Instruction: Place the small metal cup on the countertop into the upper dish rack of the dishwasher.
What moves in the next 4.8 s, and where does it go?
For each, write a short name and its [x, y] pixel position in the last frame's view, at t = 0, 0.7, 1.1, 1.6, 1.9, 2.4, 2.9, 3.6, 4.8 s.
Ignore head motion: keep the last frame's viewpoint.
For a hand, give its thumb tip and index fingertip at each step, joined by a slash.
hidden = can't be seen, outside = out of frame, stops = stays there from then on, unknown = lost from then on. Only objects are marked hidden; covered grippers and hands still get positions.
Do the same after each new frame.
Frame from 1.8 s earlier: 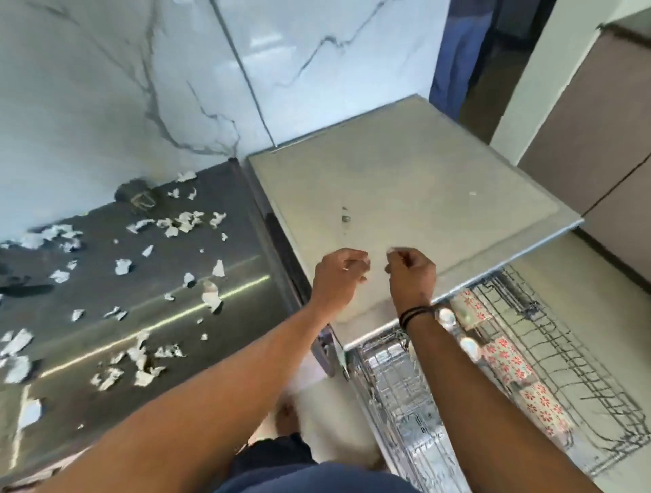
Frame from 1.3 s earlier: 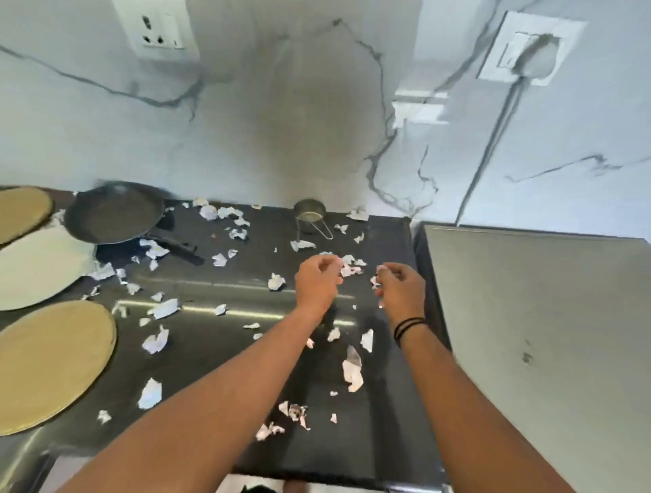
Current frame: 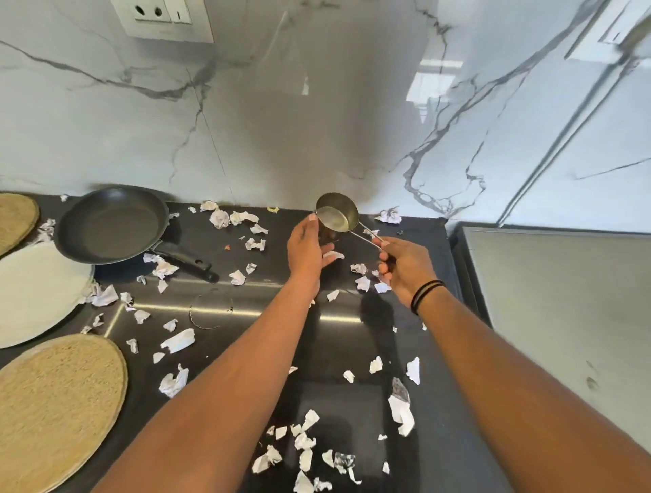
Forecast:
small metal cup with wire handle: [337, 212] outside outside outside outside outside outside outside outside
left hand: [313, 216]/[319, 220] outside outside outside outside outside outside outside outside
right hand: [383, 248]/[373, 243] outside outside outside outside outside outside outside outside

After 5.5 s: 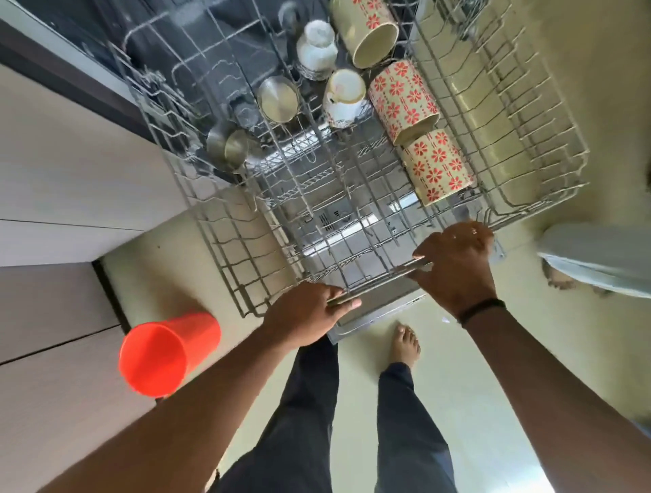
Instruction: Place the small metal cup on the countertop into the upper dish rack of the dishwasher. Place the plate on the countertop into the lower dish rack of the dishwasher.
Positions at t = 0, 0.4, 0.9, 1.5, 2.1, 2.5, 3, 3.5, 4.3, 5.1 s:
upper wire dish rack: [341, 137] [349, 130] [321, 80] [289, 22] outside outside outside outside outside hidden
left hand: [358, 296]/[335, 311] [361, 293]/[339, 304] [332, 228]/[318, 246] [301, 169]/[284, 181] [256, 93]/[234, 115] [241, 53]/[220, 78] [226, 26]/[210, 39] [225, 30]/[205, 37] outside outside
right hand: [407, 270]/[422, 261] [410, 265]/[431, 258] [375, 202]/[395, 193] [345, 142]/[367, 130] [300, 68]/[325, 52] [285, 35]/[313, 11] [269, 9]/outside [270, 15]/outside outside outside

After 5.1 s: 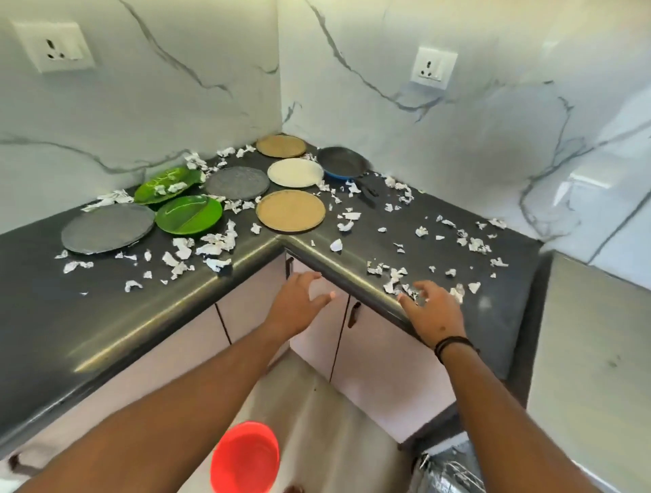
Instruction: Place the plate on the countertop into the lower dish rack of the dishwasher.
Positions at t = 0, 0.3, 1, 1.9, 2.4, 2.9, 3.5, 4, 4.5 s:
tan speckled plate: [291, 210] [291, 210] [291, 210] [295, 208] [295, 203] [336, 180] [473, 248] outside outside
left hand: [333, 293]/[319, 275] [301, 259]/[288, 248] [297, 224]/[282, 218] [274, 213]/[258, 205] [265, 190]/[266, 200] [303, 170]/[308, 182] [443, 222]/[438, 234] [610, 381]/[595, 394] outside
right hand: [399, 296]/[412, 290] [350, 254]/[362, 248] [330, 205]/[336, 200] [324, 216]/[327, 215] [326, 214]/[327, 218] [365, 191]/[371, 184] [514, 268]/[524, 268] outside outside

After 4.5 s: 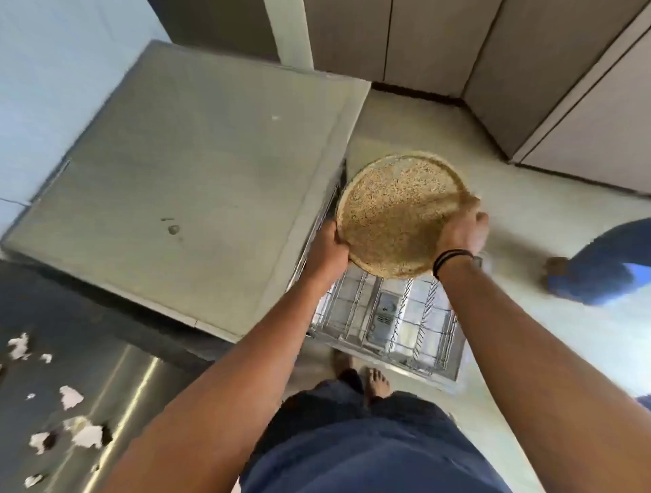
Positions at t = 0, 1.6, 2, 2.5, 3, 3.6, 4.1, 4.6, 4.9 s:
tan speckled plate: [404, 215] [342, 325] [339, 321] stops
left hand: [346, 243]/[351, 232] [316, 310]/[312, 311] [318, 304]/[309, 306] [319, 303]/[310, 304] [337, 299]/[326, 298] [298, 275]/[307, 285] outside outside outside
right hand: [483, 200]/[469, 207] [371, 334]/[368, 335] [366, 332]/[363, 334] [362, 323]/[367, 320] [365, 301]/[366, 306] [275, 227]/[285, 236] outside outside outside

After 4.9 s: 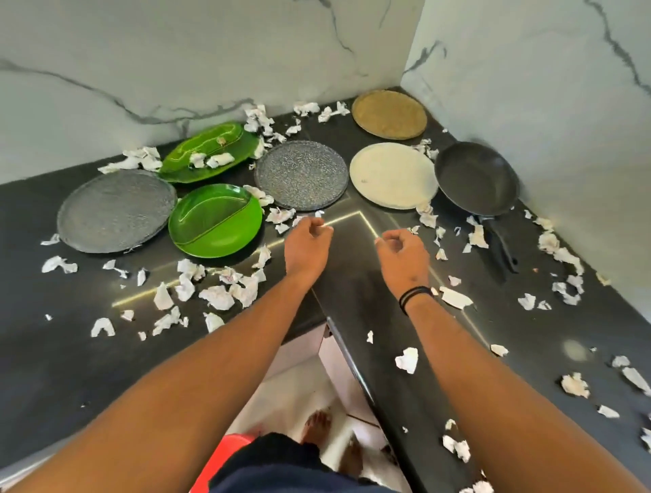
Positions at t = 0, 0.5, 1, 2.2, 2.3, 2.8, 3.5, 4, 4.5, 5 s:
cream white plate: [394, 176] [394, 176] [392, 203] [439, 205] [441, 214] [533, 293] outside hidden outside outside
left hand: [327, 227]/[323, 224] [366, 233]/[356, 220] [368, 221]/[357, 208] [380, 180]/[375, 193] [384, 184]/[381, 200] [490, 244]/[495, 261] outside unknown
right hand: [379, 239]/[383, 237] [381, 214]/[388, 198] [400, 240]/[395, 233] [484, 240]/[475, 239] [484, 260]/[475, 248] [580, 379]/[582, 360] outside unknown

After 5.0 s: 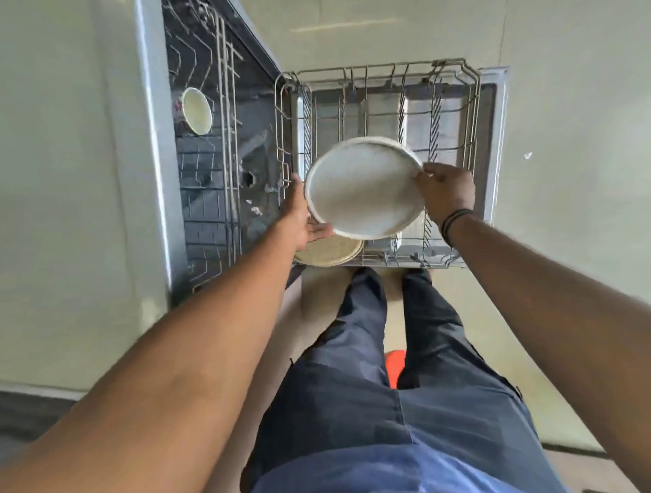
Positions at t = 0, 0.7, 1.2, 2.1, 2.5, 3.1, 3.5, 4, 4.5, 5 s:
cream white plate: [365, 188] [335, 217] [335, 249] [324, 238] [320, 235] [327, 222] stops
left hand: [297, 173]/[320, 203] [299, 219]/[287, 209] [304, 246]/[295, 245] [281, 232]/[276, 234] [274, 227]/[270, 231] [290, 223]/[283, 226] [294, 223]/[281, 225] [326, 219]/[324, 225] [273, 218]/[279, 228] outside
right hand: [418, 173]/[414, 168] [375, 223]/[380, 209] [369, 249]/[372, 250] [355, 238]/[359, 238] [348, 232]/[355, 233] [356, 224]/[360, 221] [355, 232]/[359, 229] [344, 219]/[345, 223] [276, 210]/[272, 221] outside/[24, 459]

